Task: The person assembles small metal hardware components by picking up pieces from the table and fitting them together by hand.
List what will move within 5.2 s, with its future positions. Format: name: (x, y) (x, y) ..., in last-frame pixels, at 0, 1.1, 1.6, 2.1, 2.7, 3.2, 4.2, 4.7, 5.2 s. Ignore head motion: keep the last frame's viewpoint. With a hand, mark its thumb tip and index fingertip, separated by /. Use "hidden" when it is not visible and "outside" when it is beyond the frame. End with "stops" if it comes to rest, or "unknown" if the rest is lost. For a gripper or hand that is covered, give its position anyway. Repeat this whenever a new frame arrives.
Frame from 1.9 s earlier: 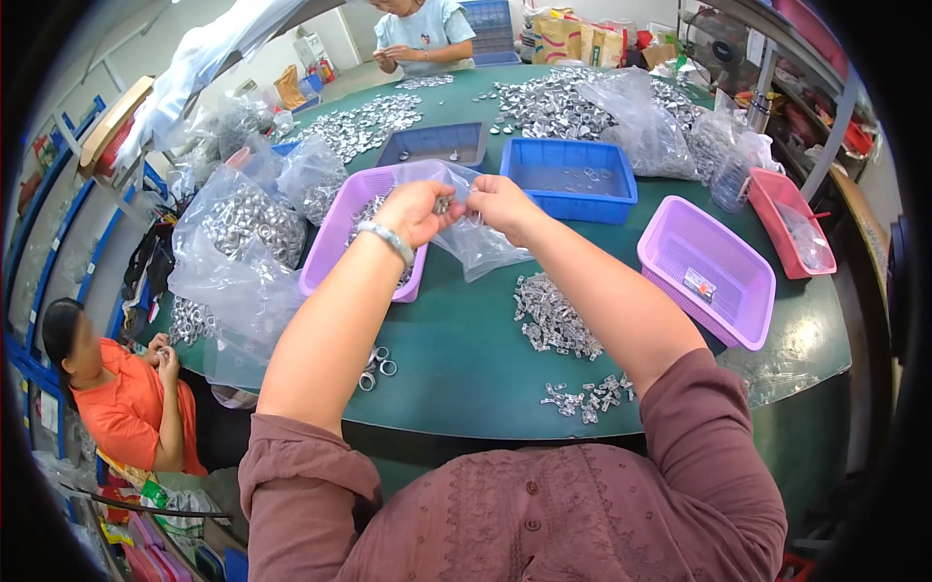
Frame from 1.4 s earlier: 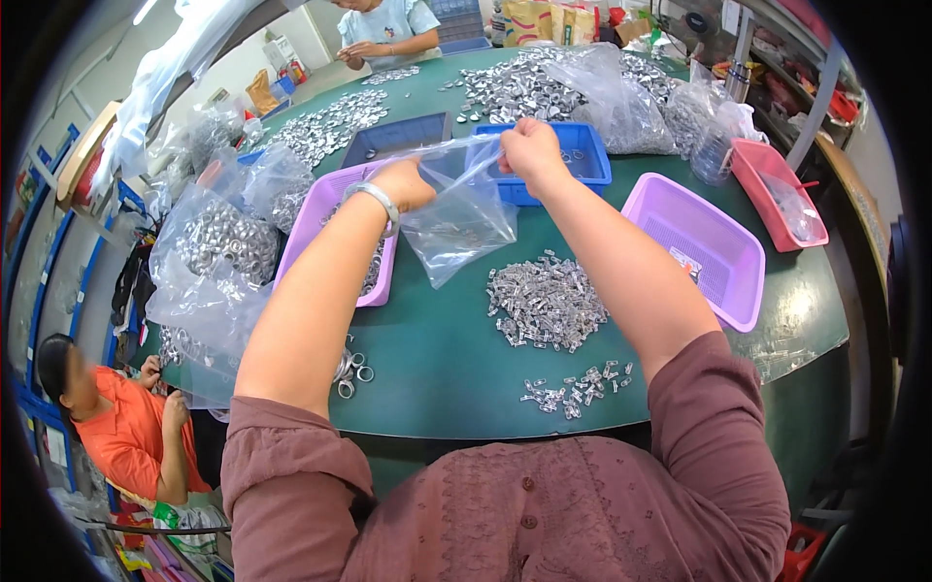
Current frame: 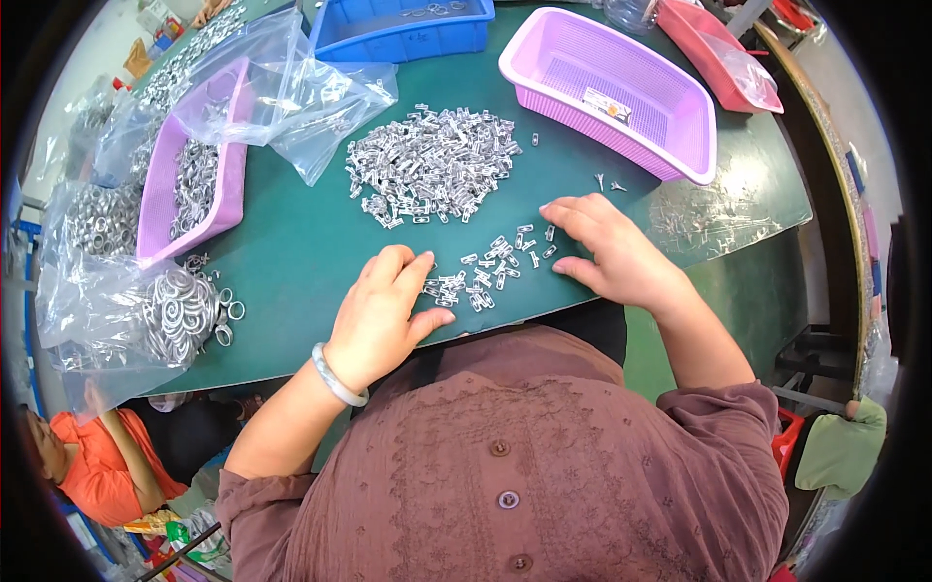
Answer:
bunch of small metal clips: (489, 271) (457, 278) (486, 272) (482, 293) (463, 347) (461, 352) (236, 212) hidden hidden
left hand: (438, 317)/(430, 255) (424, 376)/(449, 364) (473, 290)/(521, 287) (470, 291)/(525, 297) (460, 304)/(489, 292) (449, 303)/(477, 295) (210, 187)/(226, 166) (227, 57)/(231, 60) (369, 183)/(374, 174)
right hand: (565, 263)/(548, 213) (473, 309)/(449, 260) (488, 317)/(472, 313) (486, 291)/(470, 253) (481, 360)/(462, 347) (475, 352)/(453, 341) (469, 299)/(454, 294) (444, 205)/(439, 197) (418, 202)/(421, 197)

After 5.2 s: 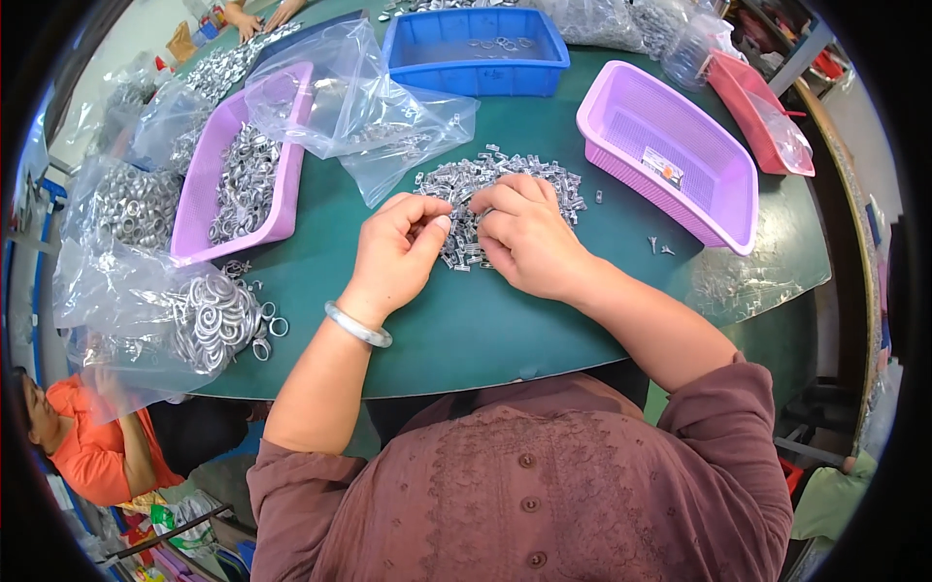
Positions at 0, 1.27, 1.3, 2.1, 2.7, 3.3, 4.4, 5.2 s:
small silver metal clip: hidden (474, 239) (474, 239) (475, 241) (420, 246) hidden hidden hidden
small silver metal clip: hidden hidden hidden hidden hidden (477, 251) (477, 251) (514, 227)
left hand: (441, 220)/(447, 211) (460, 246)/(461, 229) (461, 246)/(462, 229) (468, 252)/(467, 234) (421, 219)/(435, 208) (466, 246)/(477, 253) (465, 248)/(479, 249) (472, 246)/(472, 243)
right hand: (485, 245)/(488, 240) (496, 243)/(494, 238) (496, 245)/(494, 239) (496, 246)/(495, 233) (497, 261)/(492, 253) (487, 256)/(479, 239) (490, 252)/(483, 242) (512, 244)/(490, 211)

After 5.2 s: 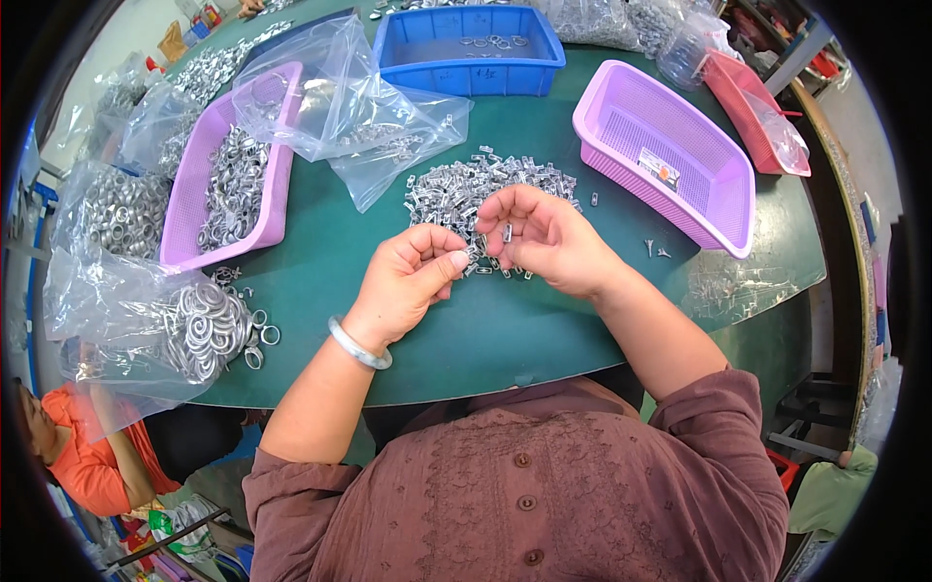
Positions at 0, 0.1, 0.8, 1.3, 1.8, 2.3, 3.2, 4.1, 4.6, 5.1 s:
small silver metal clip: (507, 233) (506, 234) (487, 244) (468, 246) stops
left hand: (464, 253)/(464, 249) (464, 253)/(464, 248) (458, 244)/(470, 250) (451, 237)/(463, 251) (450, 236)/(461, 252) (451, 233)/(461, 257) (456, 238)/(467, 260) (466, 251)/(465, 258) stops
right hand: (505, 250)/(482, 217) (510, 249)/(482, 217) (491, 248)/(469, 188) (491, 249)/(475, 228) (487, 251)/(480, 242) (485, 259)/(480, 250) (487, 251)/(474, 246) (484, 250)/(476, 243) (484, 253)/(480, 242) (486, 252)/(490, 243)

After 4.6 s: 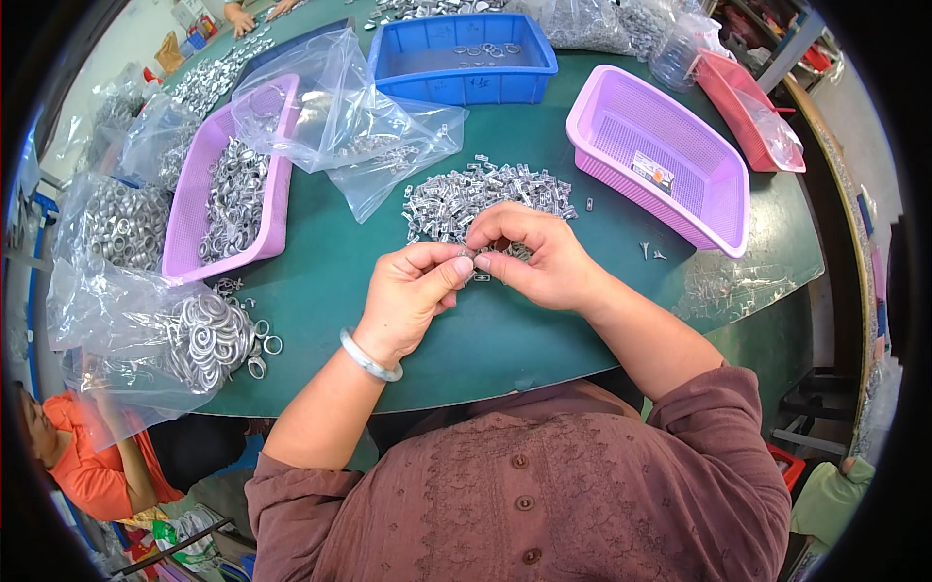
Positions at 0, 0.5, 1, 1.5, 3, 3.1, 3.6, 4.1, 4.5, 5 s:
small silver metal clip: (470, 255) (469, 254) (473, 255) (433, 272) hidden hidden hidden hidden hidden hidden
small silver metal clip: hidden hidden hidden hidden (466, 252) (469, 254) (465, 250) (428, 272) hidden hidden
left hand: (466, 260)/(469, 256) (461, 257)/(471, 244) (456, 251)/(470, 255) (429, 250)/(450, 237) (451, 249)/(468, 259) (451, 250)/(467, 258) (447, 249)/(455, 254) (423, 251)/(436, 239) (449, 250)/(458, 258) (455, 253)/(460, 265)
right hand: (482, 261)/(477, 251) (484, 260)/(488, 251) (489, 254)/(487, 246) (502, 250)/(495, 239) (484, 251)/(485, 243) (484, 253)/(484, 243) (493, 244)/(492, 231) (498, 279)/(496, 270) (493, 265)/(489, 258) (488, 261)/(486, 253)

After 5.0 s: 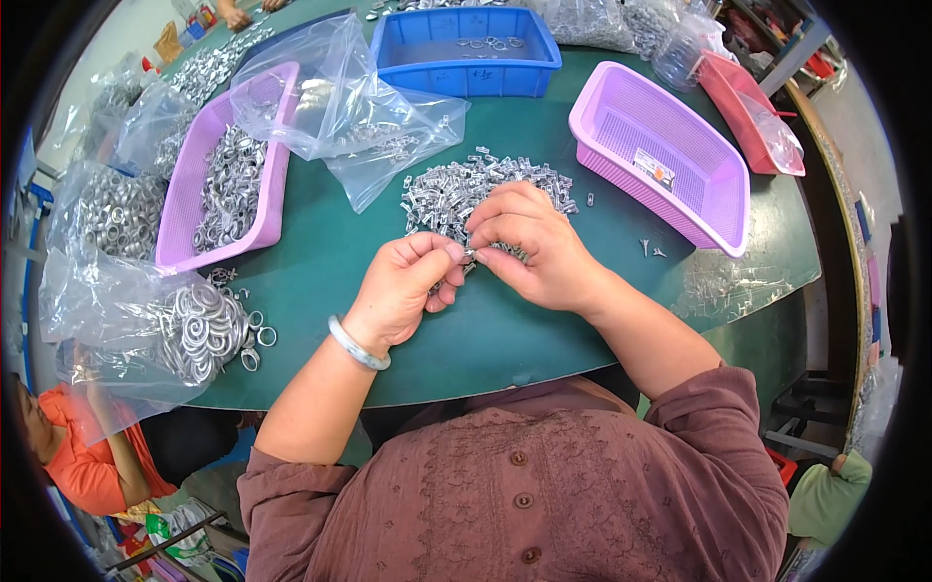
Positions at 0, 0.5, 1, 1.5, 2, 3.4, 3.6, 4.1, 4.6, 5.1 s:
small silver metal clip: hidden hidden hidden hidden hidden (471, 249) (473, 250) (472, 250) (467, 250) (411, 254)
left hand: (454, 245)/(459, 258) (451, 243)/(457, 252) (448, 242)/(453, 237) (447, 242)/(452, 236) (443, 242)/(450, 235) (453, 241)/(460, 254) (458, 248)/(463, 252) (453, 244)/(463, 242) (445, 237)/(454, 246) (408, 228)/(421, 219)
right hand: (488, 254)/(486, 245) (490, 251)/(487, 240) (489, 258)/(486, 248) (487, 270)/(483, 262) (500, 241)/(502, 237) (486, 254)/(479, 232) (486, 255)/(478, 230) (488, 249)/(484, 226) (485, 252)/(480, 229) (479, 264)/(476, 256)

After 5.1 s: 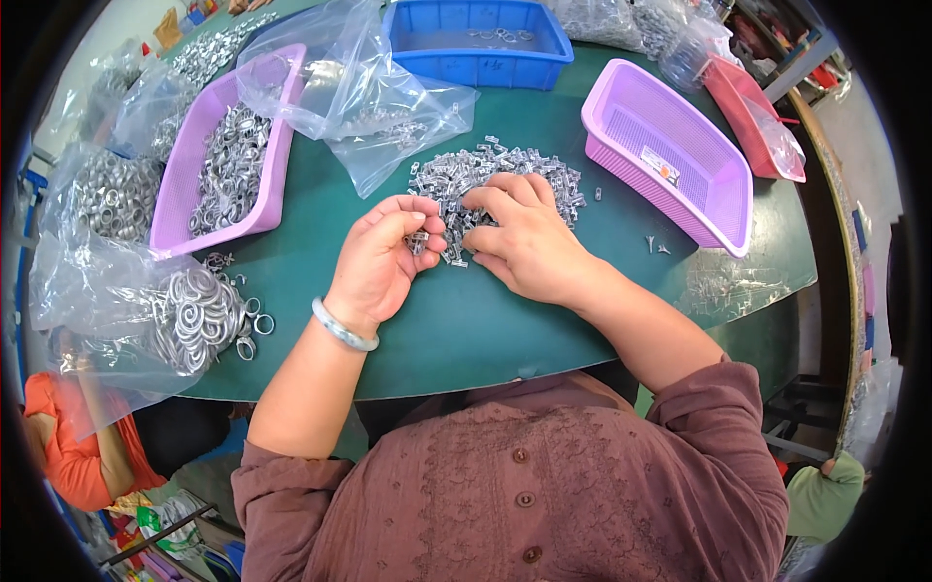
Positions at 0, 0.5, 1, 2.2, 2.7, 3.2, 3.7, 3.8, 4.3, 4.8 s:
left hand: (417, 213)/(429, 205) (438, 223)/(443, 231) (465, 242)/(469, 242) (457, 231)/(461, 235) (443, 224)/(448, 219) (422, 213)/(433, 209) (456, 232)/(458, 240) (455, 231)/(458, 240) (458, 232)/(462, 225) (457, 233)/(463, 232)
right hand: (487, 253)/(484, 245) (489, 251)/(489, 247) (487, 242)/(489, 238) (490, 243)/(491, 231) (488, 245)/(488, 233) (482, 256)/(483, 248) (486, 238)/(485, 232) (487, 234)/(486, 229) (487, 235)/(487, 225) (491, 247)/(494, 233)

